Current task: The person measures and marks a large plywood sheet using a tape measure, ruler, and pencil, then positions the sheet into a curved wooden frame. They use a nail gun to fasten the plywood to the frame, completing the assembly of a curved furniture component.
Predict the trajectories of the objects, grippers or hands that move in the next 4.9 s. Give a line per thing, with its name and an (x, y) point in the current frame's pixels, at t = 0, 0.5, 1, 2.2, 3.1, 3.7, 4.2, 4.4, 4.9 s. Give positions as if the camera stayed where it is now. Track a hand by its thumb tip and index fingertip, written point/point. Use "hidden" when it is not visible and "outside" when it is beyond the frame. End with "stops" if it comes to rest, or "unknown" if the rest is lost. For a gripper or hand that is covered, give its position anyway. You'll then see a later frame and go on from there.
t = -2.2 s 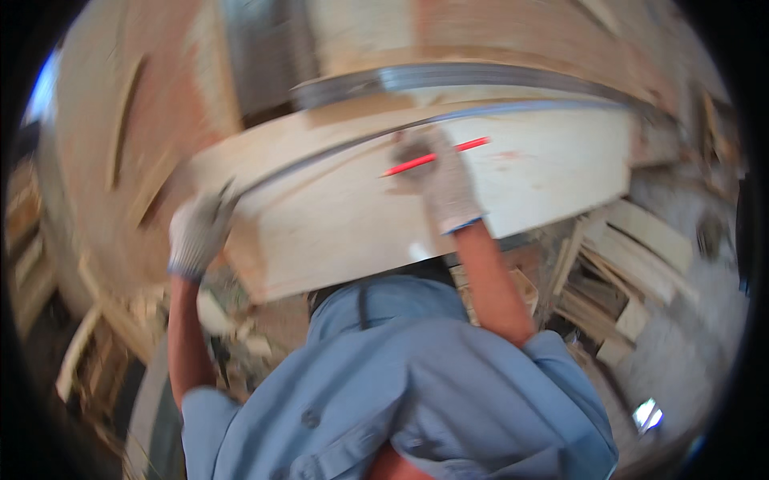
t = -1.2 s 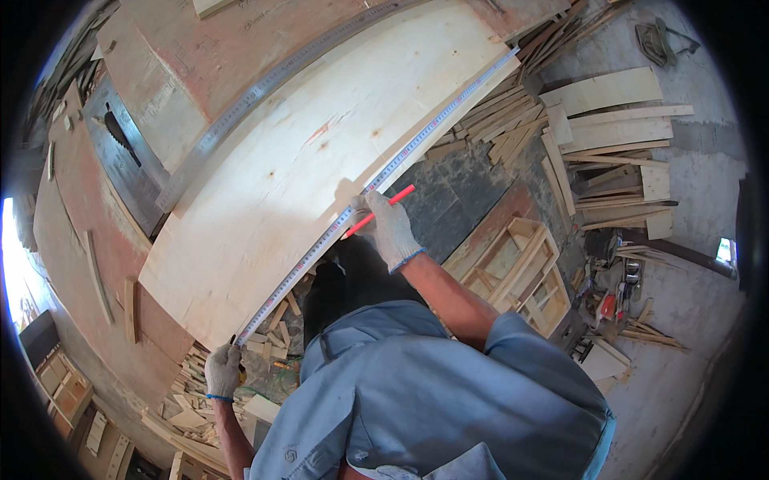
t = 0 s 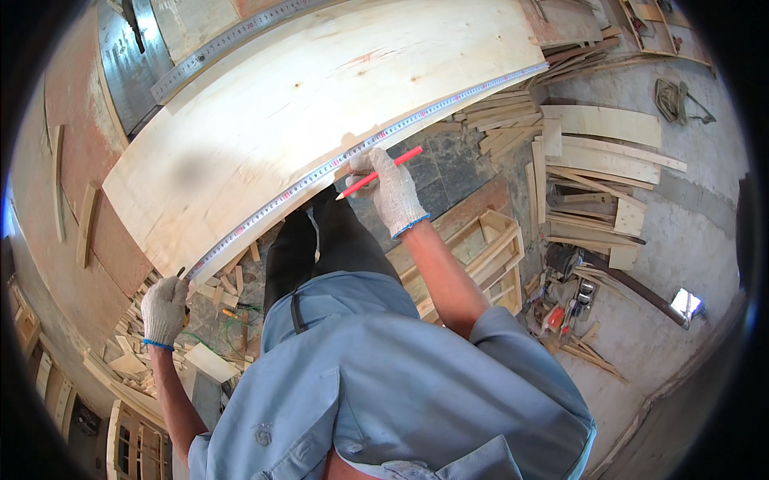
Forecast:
yellow tape measure: (180, 312) (185, 314) (179, 317) (169, 328) (193, 297) (205, 290) stops
red pencil: (380, 173) (358, 168) (360, 171) (402, 154) (353, 156) (270, 208) (267, 214) stops
left hand: (183, 282)/(178, 295) (186, 287)/(185, 301) (179, 286)/(176, 297) (168, 295)/(166, 309) (198, 278)/(196, 286) (206, 278)/(203, 288) stops
right hand: (375, 151)/(359, 165) (356, 142)/(335, 164) (360, 146)/(339, 168) (400, 132)/(383, 137) (354, 133)/(333, 157) (249, 213)/(256, 220) stops

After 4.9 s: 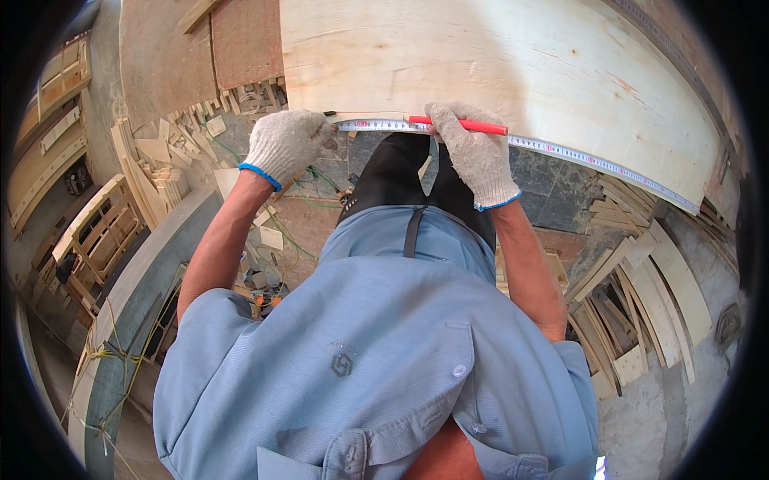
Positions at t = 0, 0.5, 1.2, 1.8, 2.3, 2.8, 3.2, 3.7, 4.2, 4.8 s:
yellow tape measure: (320, 137) (320, 136) (322, 150) (383, 150) (427, 150) (620, 98) outside (634, 6) (648, 2) (648, 2)
red pencil: (457, 124) (460, 117) (536, 148) (576, 207) (518, 159) (601, 78) outside (647, 5) (674, 87) (617, 109)
short wooden stick: (202, 10) (202, 10) (202, 10) (202, 10) (202, 10) (202, 10) (202, 10) outside (186, 19) (175, 33)
left hand: (331, 129)/(316, 135) (331, 129)/(316, 136) (336, 138)/(326, 141) (403, 145)/(390, 146) (447, 139)/(434, 138) (591, 110)/(605, 75) (292, 5)/outside (252, 14)/(241, 2) (204, 34)/(191, 31) outside
right hand: (438, 109)/(433, 120) (438, 103)/(434, 118) (537, 128)/(515, 137) (592, 190)/(575, 194) (526, 137)/(499, 141) (582, 85)/(562, 67) unknown

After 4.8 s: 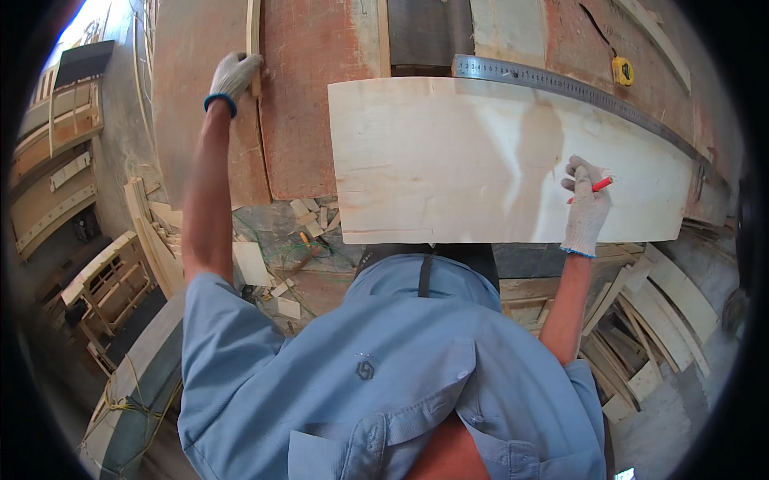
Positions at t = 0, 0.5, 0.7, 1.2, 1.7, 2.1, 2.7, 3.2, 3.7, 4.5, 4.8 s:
red pencil: (592, 190) (460, 216) (467, 224) (465, 245) (491, 235) (603, 187) (664, 80) (648, 32) (653, 39) (689, 72) (644, 122)
long narrow wooden strip: (254, 42) (422, 145) (420, 155) (428, 160) (294, 133) (219, 155) stops
wide wooden plank: (658, 38) (658, 38) (658, 38) (658, 38) (658, 38) (658, 38) (658, 38) (650, 16) (638, 19) (677, 46) (607, 92)
left hand: (257, 59)/(252, 65) (422, 191)/(391, 159) (409, 185)/(383, 159) (413, 113)/(389, 79) (287, 113)/(284, 92) (325, 127)/(321, 102) (552, 75)/(546, 71) (556, 81)/(551, 79) (553, 80)/(549, 79) (562, 76)/(555, 68) (541, 77)/(542, 65)
right hand: (579, 169)/(571, 160) (445, 215)/(436, 222) (451, 225)/(438, 231) (450, 242)/(437, 245) (478, 220)/(465, 219) (602, 168)/(590, 164) (666, 63)/(659, 80) (646, 22)/(646, 22) (645, 27)/(644, 28) (671, 53)/(670, 65) (626, 106)/(629, 112)

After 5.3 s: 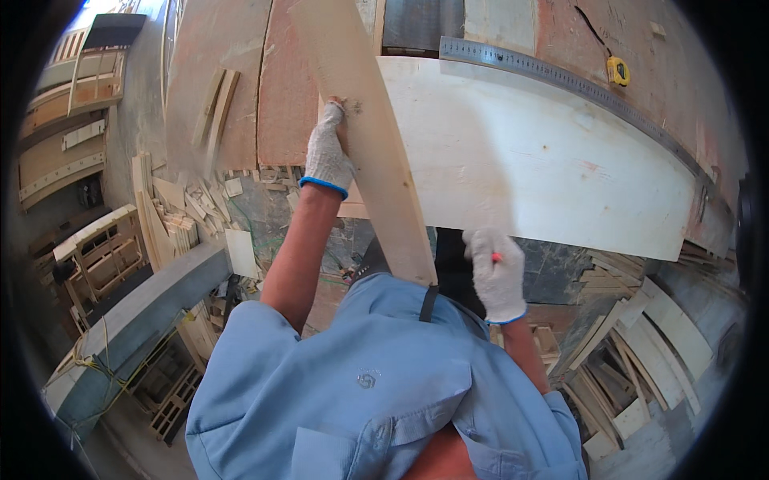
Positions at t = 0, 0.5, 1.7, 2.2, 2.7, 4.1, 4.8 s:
red pencil: (495, 257) (409, 252) (398, 246) (394, 244) (396, 232) (438, 246) (460, 133)
wide wooden plank: (375, 138) (376, 144) (373, 164) (371, 170) (371, 167) (389, 167) (390, 146)
left hand: (334, 98)/(350, 95) (352, 82)/(358, 91) (352, 42)/(353, 26) (355, 39)/(354, 23) (353, 41)/(353, 26) (383, 58)/(386, 37) (401, 102)/(413, 85)
right hand: (475, 235)/(471, 230) (394, 256)/(400, 248) (379, 252)/(384, 239) (373, 248)/(382, 238) (374, 240)/(385, 233) (420, 243)/(418, 241) (466, 119)/(454, 115)

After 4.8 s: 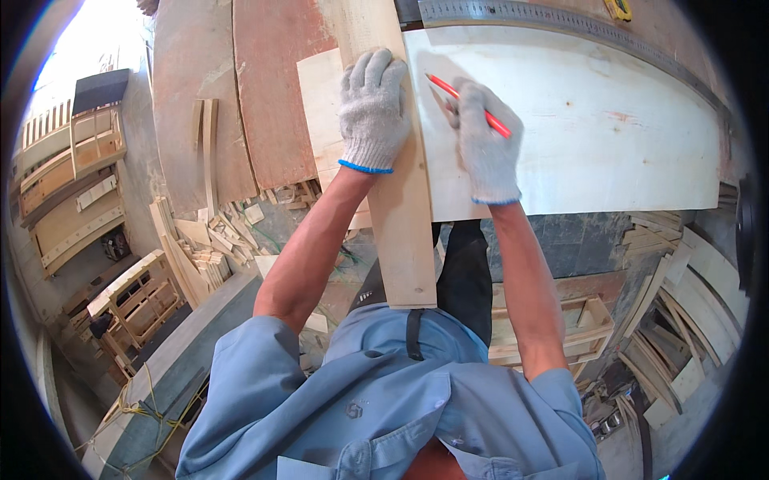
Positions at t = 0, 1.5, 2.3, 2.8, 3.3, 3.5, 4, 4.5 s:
large plywood sheet: (529, 126) (529, 126) (529, 126) (529, 126) (581, 123) (607, 131) (639, 175) (632, 175)
yellow tape measure: (618, 8) (618, 8) (618, 8) (618, 8) (618, 8) (618, 8) outside outside
red pencil: (469, 106) (404, 279) (409, 264) (549, 240) (597, 229) (611, 212) (601, 265) (630, 261)
wide wooden plank: (390, 138) (389, 195) (292, 197) (213, 82) (197, 152) stops
left hand: (395, 88)/(403, 66) (354, 72)/(346, 53) (282, 158)/(298, 157) (210, 150)/(199, 145) (332, 158)/(317, 139) (471, 98)/(460, 69) (597, 15)/outside (442, 3)/outside
right hand: (471, 88)/(457, 88) (374, 292)/(397, 280) (387, 279)/(393, 259) (560, 223)/(542, 220) (629, 199)/(614, 189) (624, 183)/(614, 190) (611, 235)/(605, 243) (631, 234)/(624, 233)

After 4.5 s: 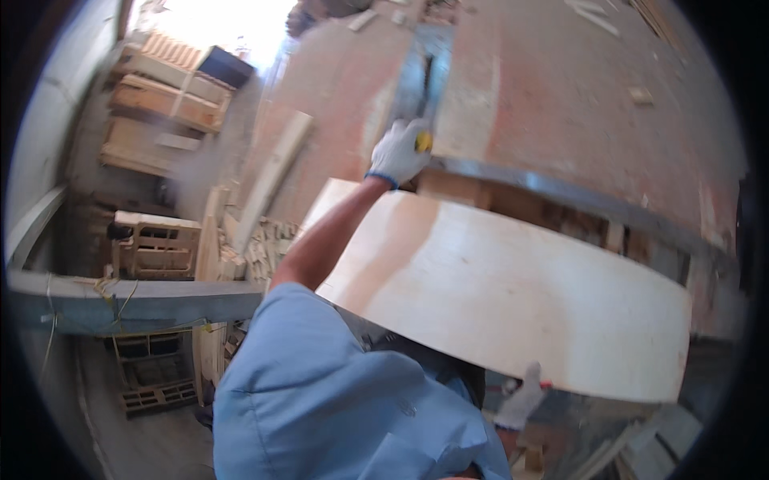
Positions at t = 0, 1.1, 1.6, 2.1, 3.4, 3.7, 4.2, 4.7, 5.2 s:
large plywood sheet: (493, 286) (457, 222) (516, 157) (595, 164) (490, 177) (484, 175) (496, 172) (472, 148) (456, 134)
yellow tape measure: (422, 142) (296, 192) stops
red pencil: (529, 385) (591, 378) (600, 262) (593, 234) (599, 285) (599, 282) (598, 283) (599, 286) (603, 288)
left hand: (429, 153)/(423, 130) (281, 219)/(280, 214) (523, 249)/(529, 228) (566, 210)/(568, 198) (423, 259)/(435, 247) (427, 253)/(439, 238) (384, 246)/(397, 246) (377, 208)/(386, 206) (374, 214)/(383, 212)
right hand: (536, 361)/(532, 360) (624, 348)/(609, 336) (617, 222)/(606, 233) (604, 191)/(594, 205) (608, 250)/(600, 258) (610, 247)/(602, 253) (611, 249)/(607, 258) (617, 250)/(613, 250) (621, 252)/(617, 254)

